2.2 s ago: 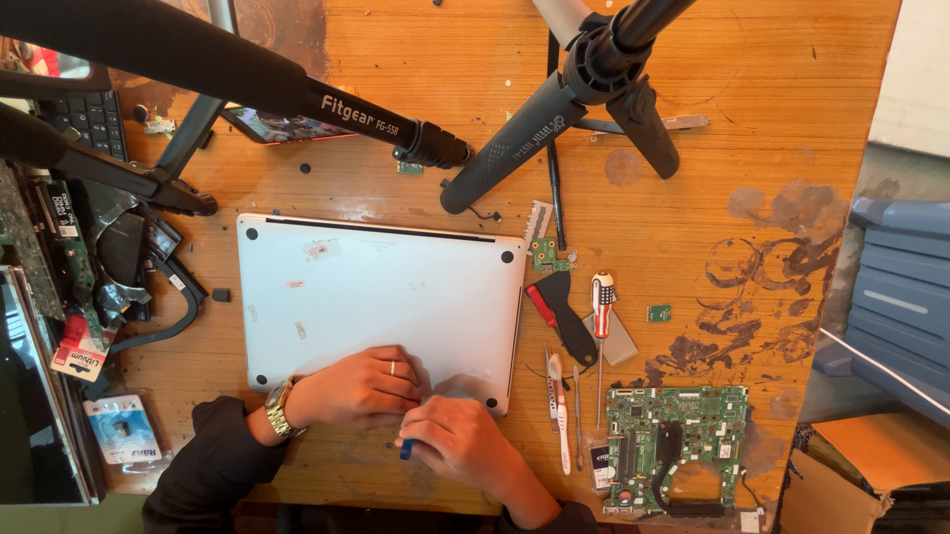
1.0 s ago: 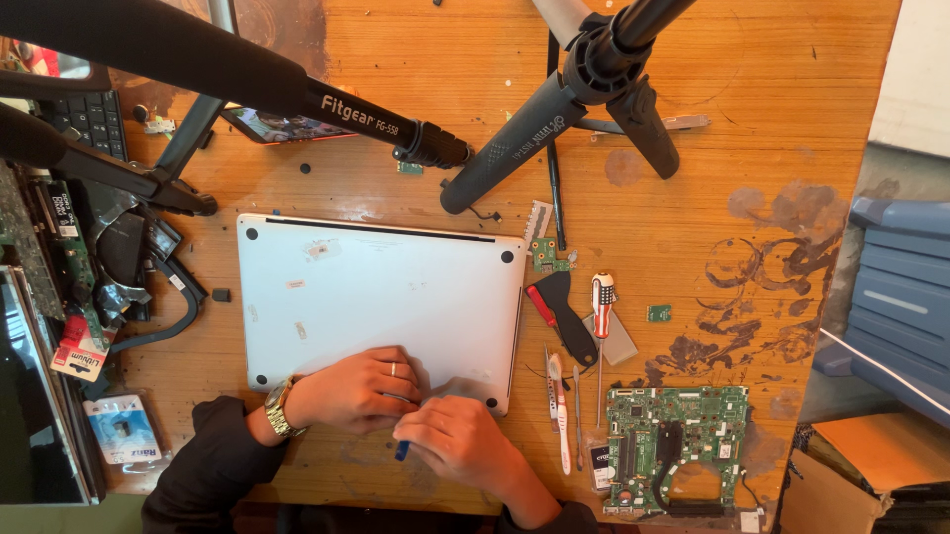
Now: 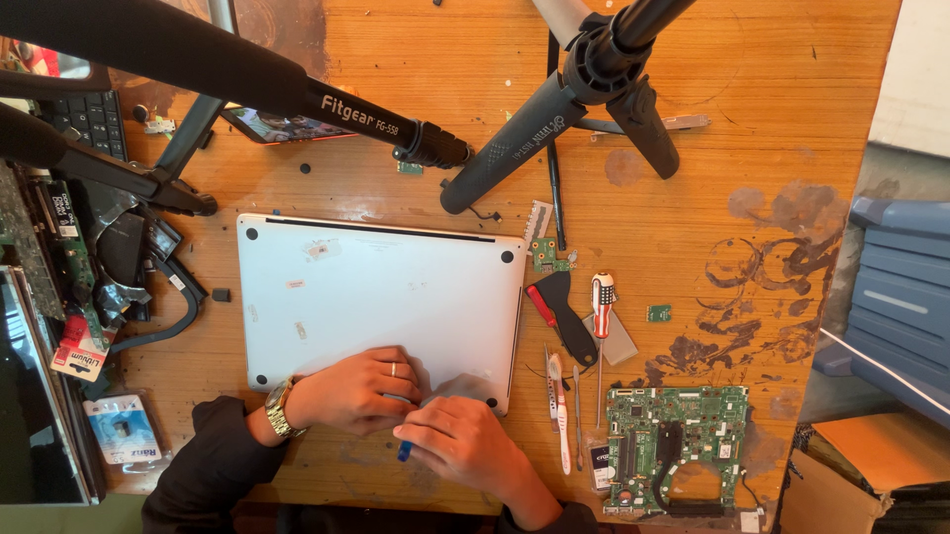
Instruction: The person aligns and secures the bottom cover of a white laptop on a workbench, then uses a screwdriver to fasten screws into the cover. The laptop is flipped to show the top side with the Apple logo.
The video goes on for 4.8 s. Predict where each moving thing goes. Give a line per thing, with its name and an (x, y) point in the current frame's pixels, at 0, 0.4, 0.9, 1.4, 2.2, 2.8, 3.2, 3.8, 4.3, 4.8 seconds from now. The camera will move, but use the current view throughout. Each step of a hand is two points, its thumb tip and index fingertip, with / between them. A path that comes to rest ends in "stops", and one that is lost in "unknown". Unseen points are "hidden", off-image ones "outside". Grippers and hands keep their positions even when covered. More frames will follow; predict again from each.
small blue-handled screwdriver: (405, 448) (407, 451) (401, 451) (422, 446) (516, 451) (502, 451) stops
left hand: (406, 425)/(409, 415) (406, 423)/(410, 414) (407, 426)/(408, 416) (408, 422)/(420, 414) (411, 416)/(422, 411) (460, 429)/(472, 416) (490, 431)/(497, 422) stops
right hand: (405, 444)/(402, 430) (405, 446)/(400, 430) (406, 445)/(399, 433) (421, 460)/(427, 450) (510, 449)/(526, 441) (482, 448)/(505, 438) (481, 445)/(496, 432) (489, 441)/(497, 431) (495, 443)/(500, 435) (486, 441)/(502, 433)

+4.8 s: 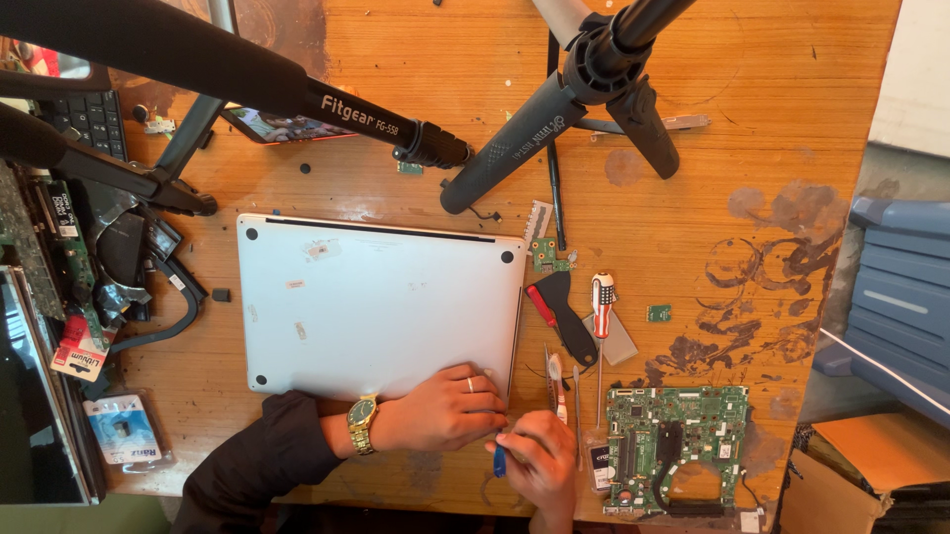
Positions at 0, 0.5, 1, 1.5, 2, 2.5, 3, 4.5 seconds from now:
small blue-handled screwdriver: (500, 457) (503, 457) (502, 458) (502, 458) (502, 458) (512, 461) (542, 464) (546, 467)
left hand: (491, 431)/(502, 422) (490, 431)/(502, 421) (488, 435)/(502, 422) (488, 435)/(502, 420) (490, 435)/(503, 421) (493, 429)/(503, 420) (495, 433)/(496, 425) (476, 456)/(482, 458)
right hand: (486, 441)/(501, 432) (481, 442)/(506, 431) (479, 443)/(504, 432) (478, 444)/(505, 430) (478, 444)/(502, 429) (492, 447)/(511, 436) (527, 451)/(546, 448) (534, 469)/(551, 456)

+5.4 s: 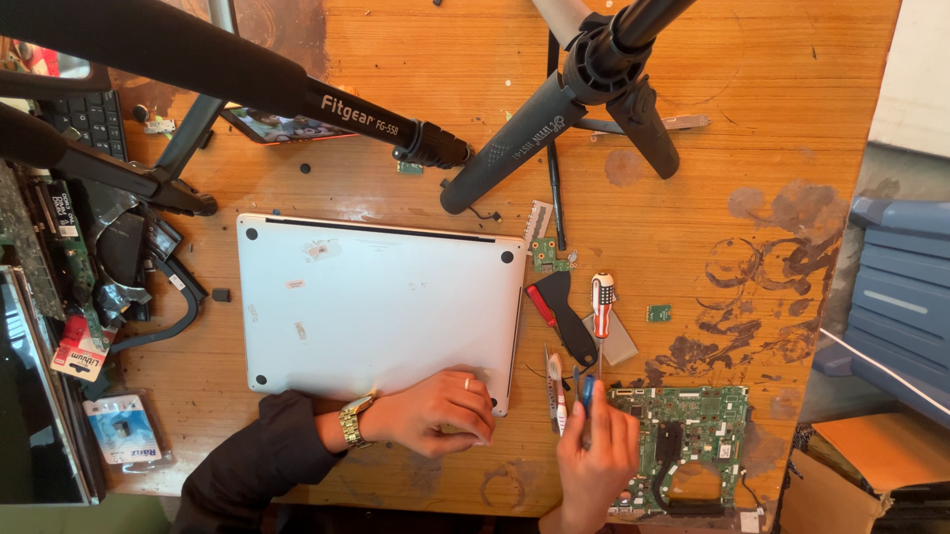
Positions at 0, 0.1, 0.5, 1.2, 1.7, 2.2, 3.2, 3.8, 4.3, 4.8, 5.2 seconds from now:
silver Apple laptop: (382, 311) (382, 311) (382, 311) (382, 311) (378, 316) (357, 367) (305, 465) (327, 432) (367, 359) (368, 346) (368, 345)
left hand: (481, 446)/(483, 445) (479, 446)/(482, 445) (424, 463)/(438, 445) (266, 375)/(244, 312) (238, 323)/(249, 303) (218, 378)/(220, 360) (133, 488)/(97, 471) (163, 439)/(161, 448) (250, 395)/(228, 381) (262, 371)/(306, 361) (257, 369)/(312, 359)
right hand: (581, 406)/(601, 386) (580, 398)/(596, 382) (478, 399)/(511, 371) (462, 412)/(524, 340) (503, 399)/(529, 342) (498, 397)/(497, 378) (505, 507)/(505, 493) (489, 447)/(486, 451) (492, 377)/(446, 379) (503, 347)/(421, 370) (507, 348)/(419, 370)

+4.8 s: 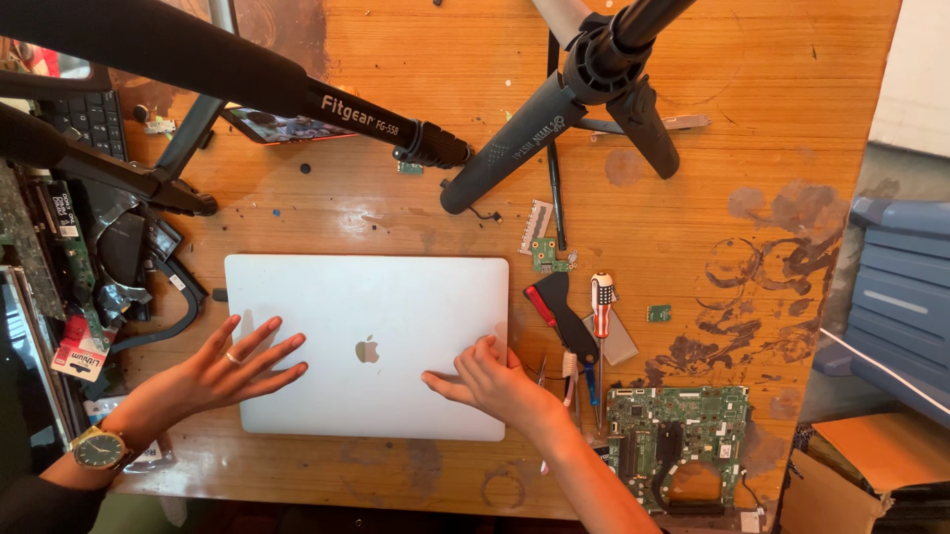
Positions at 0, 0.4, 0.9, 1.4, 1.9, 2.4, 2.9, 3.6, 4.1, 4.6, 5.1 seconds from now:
left hand: (262, 373)/(306, 362) (256, 370)/(311, 361) (250, 369)/(312, 359) (264, 364)/(296, 339) (273, 286)/(254, 261) (269, 284)/(244, 248) (266, 292)/(227, 246) (266, 289)/(234, 250) (330, 256)/(331, 247) (340, 249)/(338, 238) (340, 245)/(335, 245)
right hand: (502, 349)/(421, 372) (507, 350)/(419, 372) (509, 351)/(420, 370) (453, 368)/(422, 335) (307, 285)/(348, 260) (304, 270)/(348, 263) (288, 275)/(346, 267) (294, 269)/(349, 267) (348, 266)/(349, 260) stops

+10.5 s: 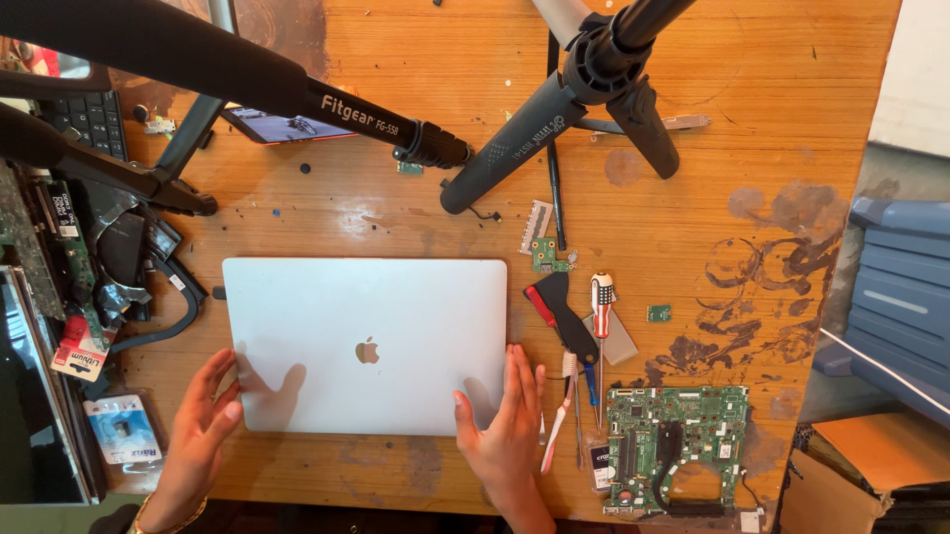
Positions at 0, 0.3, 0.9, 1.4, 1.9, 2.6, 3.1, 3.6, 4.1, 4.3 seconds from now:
silver Apple laptop: (367, 347) (368, 350) (365, 359) (359, 369) (304, 404) (326, 422) (325, 422) stops
left hand: (237, 403)/(228, 353) (231, 375)/(229, 338) (228, 347)/(243, 343) (216, 365)/(231, 346) (134, 397)/(142, 373) (176, 458)/(162, 405) (60, 501)/(90, 455) (59, 482)/(84, 447) (165, 486)/(110, 439) (210, 514)/(182, 476)
right hand: (458, 392)/(512, 352) (461, 391)/(513, 352) (473, 383)/(514, 346) (463, 354)/(513, 302) (472, 408)/(487, 388) (472, 440)/(482, 429) (461, 511)/(472, 480) (278, 505)/(346, 452) (259, 497)/(329, 448) (261, 486)/(326, 442)

